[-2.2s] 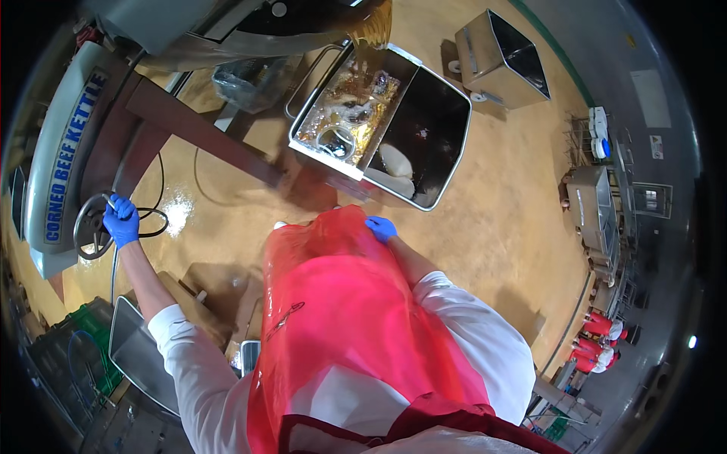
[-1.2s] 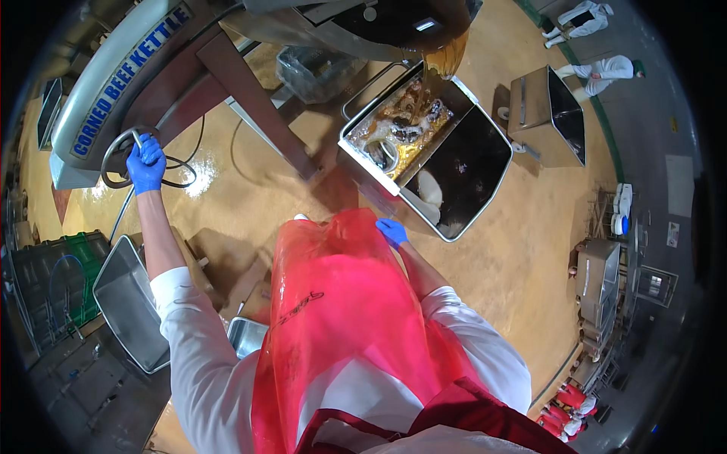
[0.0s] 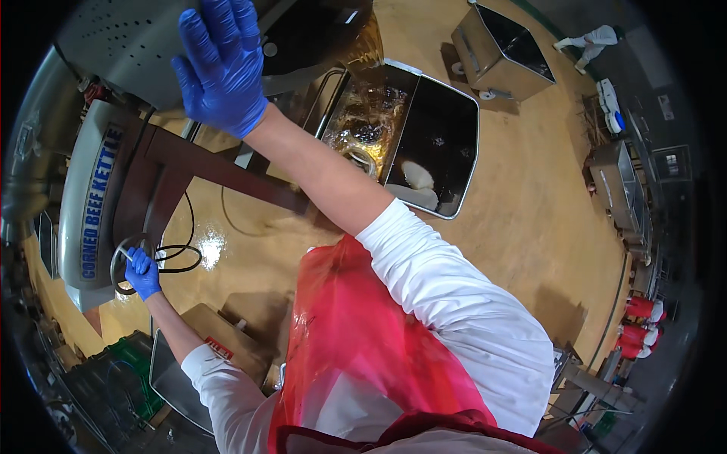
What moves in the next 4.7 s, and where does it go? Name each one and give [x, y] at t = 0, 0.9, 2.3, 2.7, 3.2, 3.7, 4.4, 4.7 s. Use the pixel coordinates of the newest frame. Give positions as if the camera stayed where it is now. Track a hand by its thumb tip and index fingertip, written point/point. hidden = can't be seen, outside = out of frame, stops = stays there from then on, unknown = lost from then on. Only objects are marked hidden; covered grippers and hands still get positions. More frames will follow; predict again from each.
large steel tilting kettle: [256, 45] [249, 16] [257, 5] [227, 48] [271, 59] [233, 23] [227, 25] [235, 26]
left hand: [130, 252]/[129, 256] [119, 248]/[127, 249] [119, 256]/[123, 258] [122, 251]/[122, 250] [118, 267]/[127, 274] [123, 278]/[117, 271] [119, 280]/[119, 280] [118, 276]/[122, 277]
right hand: [184, 59]/[181, 19] [168, 92]/[154, 45] [171, 103]/[155, 66] [186, 85]/[170, 57] [209, 64]/[190, 34] [182, 94]/[172, 67] [178, 98]/[169, 72] [177, 101]/[167, 73]

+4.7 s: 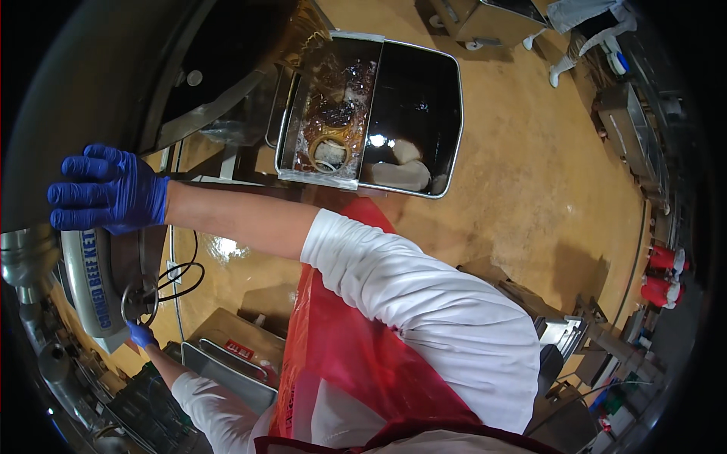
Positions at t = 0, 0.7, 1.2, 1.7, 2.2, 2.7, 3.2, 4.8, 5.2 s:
large steel tilting kettle: [148, 70] [164, 42] [153, 48] [137, 75] [138, 82] [143, 78] [143, 87] [139, 68] [140, 69]
left hand: [130, 318]/[134, 316] [125, 320]/[134, 316] [127, 321]/[134, 317] [130, 324]/[137, 319] [132, 326]/[138, 319] [133, 326]/[139, 319] [134, 328]/[139, 320] [138, 328]/[143, 320] [140, 329]/[145, 319]
right hand: [92, 219]/[64, 228] [88, 223]/[61, 233] [91, 223]/[61, 230] [97, 206]/[61, 218] [97, 199]/[62, 215] stops

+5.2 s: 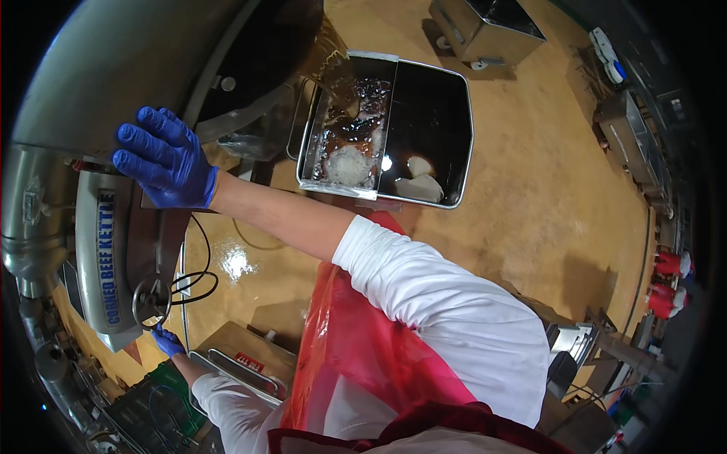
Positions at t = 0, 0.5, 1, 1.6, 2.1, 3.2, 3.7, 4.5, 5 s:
large steel tilting kettle: [182, 66] [185, 64] [184, 66] [178, 71] [183, 64] [196, 48] [200, 68] [190, 70] [212, 83]
left hand: [152, 328]/[157, 319] [156, 327]/[162, 317] [159, 326]/[166, 316] [163, 324]/[168, 314] [166, 321]/[171, 310] [178, 299]/[182, 308] [169, 276]/[172, 281] [186, 295]/[181, 301] [173, 324]/[179, 329]
right hand: [147, 163]/[114, 161] [148, 163]/[119, 159] [147, 162]/[122, 158] [145, 165]/[125, 156] [148, 164]/[129, 154] [129, 172]/[112, 131] [250, 211]/[238, 190] [249, 224]/[242, 208] [358, 215]/[362, 201]

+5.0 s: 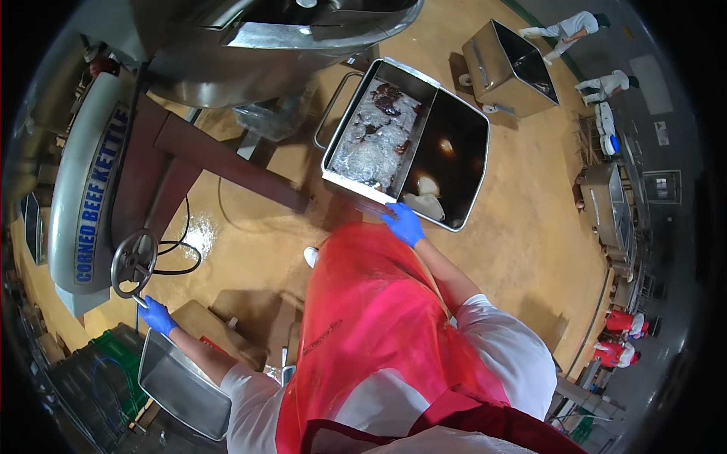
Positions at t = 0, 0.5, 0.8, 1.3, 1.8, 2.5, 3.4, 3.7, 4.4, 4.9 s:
metal crank handwheel: [134, 263] [146, 254] stops
large steel tilting kettle: [267, 40] [441, 12] stops
empty steel wheeled bin: [510, 70] [510, 70] [510, 70] [510, 70] [510, 70] [504, 55] [490, 43] stops
left hand: [146, 295]/[150, 302] [195, 295]/[179, 310] [341, 258]/[320, 261] [404, 195]/[390, 192] [439, 158]/[428, 157] [454, 126]/[437, 128] [464, 119]/[449, 120] [478, 111]/[462, 113] [488, 100]/[478, 111] [486, 105]/[481, 111]
right hand: [385, 217]/[389, 204] [440, 218]/[441, 208] [463, 207]/[462, 198] [491, 182]/[489, 175] [495, 149]/[493, 145] [493, 81]/[498, 83] [471, 74]/[475, 76] [477, 86]/[476, 82] [496, 116]/[493, 112] [499, 121]/[494, 118]

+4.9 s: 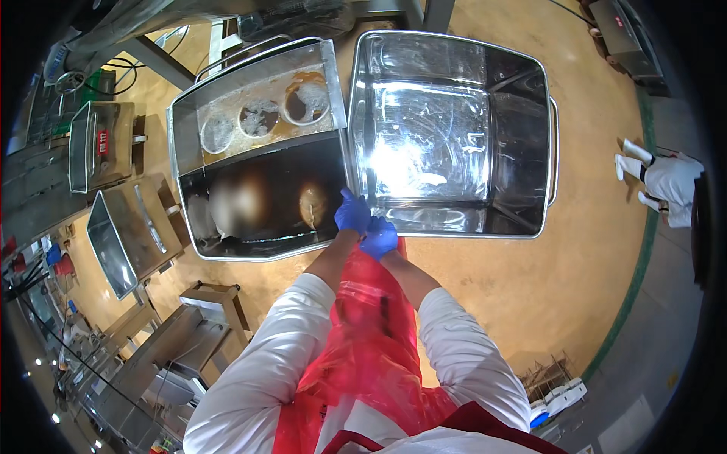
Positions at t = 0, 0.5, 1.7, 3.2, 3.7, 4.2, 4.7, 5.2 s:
brown-stained filter bag with white ring: [306, 102] [306, 102] [328, 100] [311, 82] [305, 41] [199, 11] [239, 99] [254, 133]
left hand: [362, 197]/[346, 194] [360, 185]/[340, 187] [266, 243]/[259, 236] [295, 122]/[263, 111] [256, 73]/[250, 66] [108, 89]/[100, 77] [151, 144]/[151, 127] [177, 185]/[179, 168]
right hand: [359, 231]/[364, 223] [364, 234]/[365, 222] [300, 118]/[305, 108] [248, 123]/[266, 122] [169, 96]/[172, 77] unknown

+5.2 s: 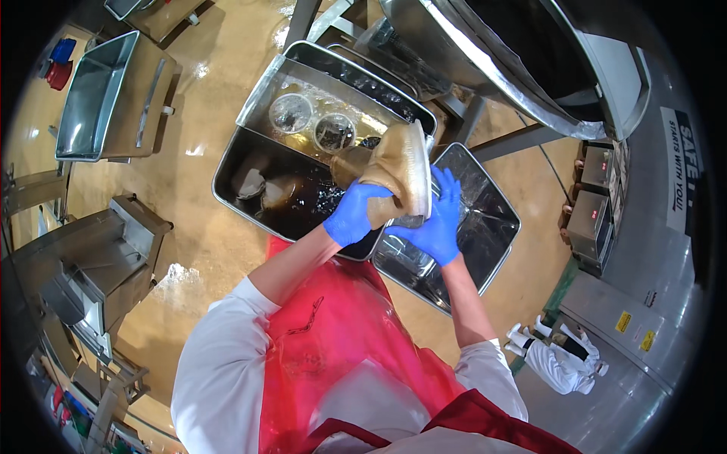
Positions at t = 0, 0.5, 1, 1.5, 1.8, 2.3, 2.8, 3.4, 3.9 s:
brown-stained filter bag with white ring: [392, 173] [449, 163] [455, 141] [434, 130] [388, 143] [362, 154] [349, 164] [351, 178] [360, 181]
left hand: [399, 204]/[406, 192] [439, 206]/[447, 194] [438, 180]/[441, 132] [413, 154]/[417, 119] [373, 169]/[377, 141] [337, 139]/[360, 139] [340, 168]/[340, 158] [346, 194]/[341, 177] [343, 192]/[338, 185]
right hand: [389, 232]/[418, 180] [374, 198]/[397, 182] [379, 176]/[394, 162] [379, 161]/[387, 147] [361, 169]/[375, 161] [365, 178]/[400, 165] [368, 188]/[391, 164] [376, 192]/[390, 169] [365, 207]/[377, 176]

